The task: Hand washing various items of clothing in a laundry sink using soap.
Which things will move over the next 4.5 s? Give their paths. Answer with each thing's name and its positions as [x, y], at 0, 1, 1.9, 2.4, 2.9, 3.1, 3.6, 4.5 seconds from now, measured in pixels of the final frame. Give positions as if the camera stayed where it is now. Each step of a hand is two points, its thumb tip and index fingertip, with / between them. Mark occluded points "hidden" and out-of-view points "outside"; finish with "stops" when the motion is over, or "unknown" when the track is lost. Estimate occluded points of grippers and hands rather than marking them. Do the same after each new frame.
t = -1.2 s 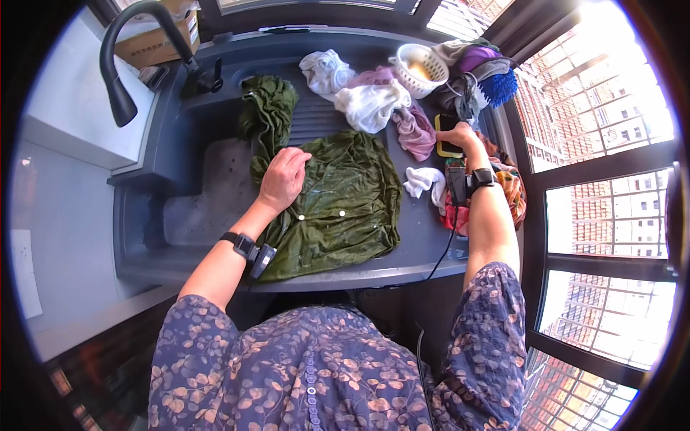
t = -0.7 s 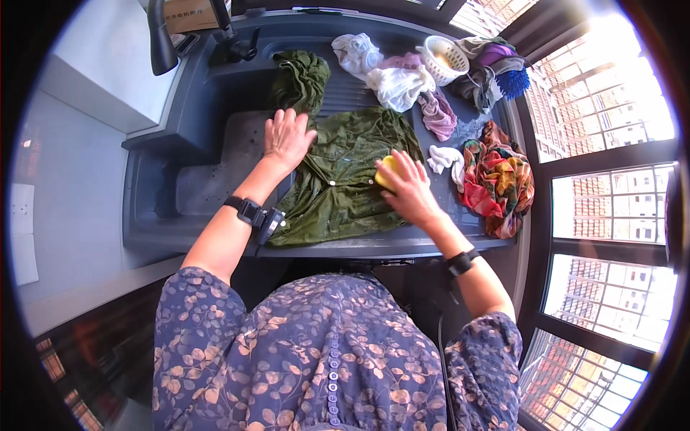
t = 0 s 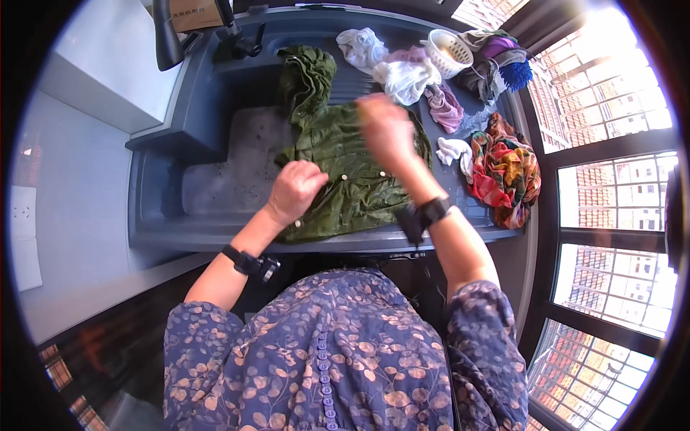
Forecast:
olive green buttoned shirt: [347, 172] [358, 177] [354, 159] [364, 158] [371, 104] [366, 47] [340, 149] [348, 148]
yellow soap bar: [370, 109] hidden [399, 108] [432, 157] [419, 150] [414, 147] [400, 140] [341, 182]
left hand: [319, 187]/[319, 184] [300, 173]/[302, 162] [288, 154]/[286, 149] [291, 176]/[285, 172] [307, 57]/[319, 47] outside [292, 188]/[299, 180] [275, 184]/[282, 182]
right hand: [364, 128]/[359, 114] [405, 120]/[408, 110] [388, 122]/[384, 106] [422, 176]/[418, 162] [464, 125]/[466, 127] [491, 67]/[487, 70] [400, 153]/[398, 131] [340, 198]/[325, 181]

